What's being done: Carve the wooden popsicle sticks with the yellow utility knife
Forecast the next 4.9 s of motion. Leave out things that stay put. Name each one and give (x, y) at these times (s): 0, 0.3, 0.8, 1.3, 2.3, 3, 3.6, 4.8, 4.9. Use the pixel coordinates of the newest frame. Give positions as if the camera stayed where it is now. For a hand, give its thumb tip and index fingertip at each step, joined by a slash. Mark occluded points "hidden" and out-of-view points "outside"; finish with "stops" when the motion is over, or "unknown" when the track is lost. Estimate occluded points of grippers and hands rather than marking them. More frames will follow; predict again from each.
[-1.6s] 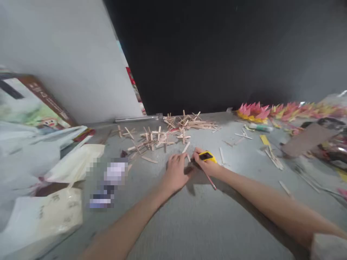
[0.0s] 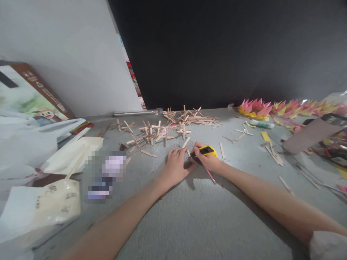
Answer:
yellow utility knife: (205, 151) (205, 151) (206, 151) (205, 151) (205, 151) (205, 150) (205, 150) (197, 142) (196, 140)
left hand: (193, 164)/(190, 151) (192, 164)/(190, 151) (192, 164)/(190, 151) (192, 164)/(190, 151) (146, 171)/(144, 161) (193, 164)/(190, 150) stops
right hand: (192, 149)/(196, 155) (192, 148)/(196, 155) (193, 148)/(196, 155) (192, 148)/(196, 155) (191, 148)/(196, 154) (192, 148)/(195, 154) (192, 148)/(196, 154) (189, 145)/(192, 147) (188, 145)/(191, 147)

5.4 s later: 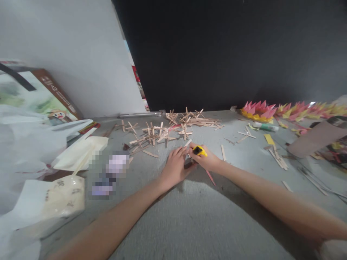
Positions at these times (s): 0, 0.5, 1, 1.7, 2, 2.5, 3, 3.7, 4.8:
yellow utility knife: (198, 151) (202, 154) (205, 150) (202, 152) (197, 142) stops
right hand: (188, 152)/(193, 155) (190, 155)/(195, 157) (191, 150)/(195, 155) (189, 153)/(195, 158) (186, 146)/(191, 151) stops

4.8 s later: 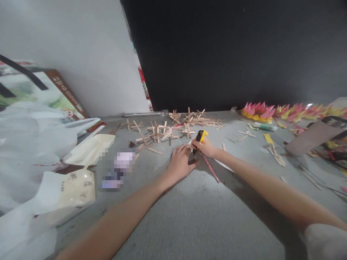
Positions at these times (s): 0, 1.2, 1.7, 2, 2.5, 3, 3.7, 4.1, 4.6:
yellow utility knife: (200, 138) (203, 147) (206, 144) (201, 144) (207, 149) (205, 146) (207, 145) (207, 143) (201, 139)
right hand: (189, 142)/(196, 147) (191, 149)/(197, 153) (193, 144)/(199, 151) (190, 146)/(196, 150) (192, 148)/(200, 154) (191, 147)/(198, 152) (193, 145)/(199, 152) (194, 143)/(199, 151) (190, 142)/(197, 147)

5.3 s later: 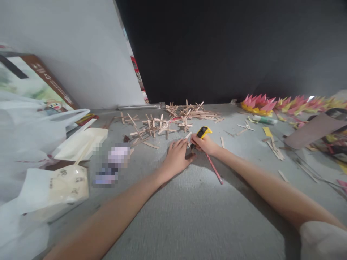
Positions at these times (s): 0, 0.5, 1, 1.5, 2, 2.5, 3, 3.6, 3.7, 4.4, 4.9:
yellow utility knife: (202, 134) (202, 133) (203, 132) (203, 134) (205, 135) (205, 139) (203, 142) (201, 140) (200, 141) (202, 145) (199, 144)
right hand: (188, 136)/(195, 143) (190, 136)/(196, 143) (190, 135)/(196, 143) (190, 137)/(196, 145) (190, 137)/(196, 145) (190, 139)/(196, 147) (188, 142)/(196, 148) (189, 142)/(194, 147) (188, 144)/(193, 147) (190, 142)/(195, 149) (187, 145)/(194, 149)

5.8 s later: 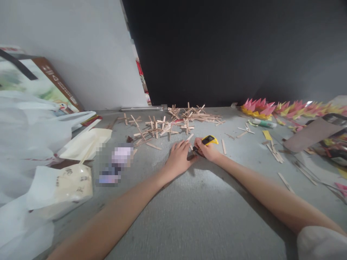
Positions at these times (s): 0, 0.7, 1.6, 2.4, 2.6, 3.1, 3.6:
wooden popsicle stick: (191, 147) (192, 146) (190, 146) (190, 146) (190, 146) (190, 146) (196, 158)
left hand: (197, 157)/(194, 144) (197, 157)/(193, 144) (194, 156)/(192, 143) (194, 156)/(192, 144) (194, 156)/(192, 144) (194, 156)/(193, 144) (204, 175)/(198, 161)

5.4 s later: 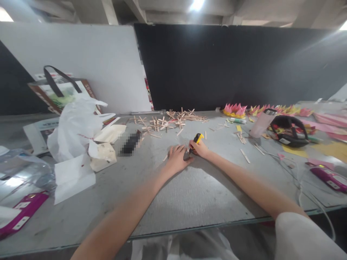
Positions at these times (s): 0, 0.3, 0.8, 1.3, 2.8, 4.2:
yellow utility knife: hidden (190, 149) (194, 141) (197, 146) (199, 145) (198, 142)

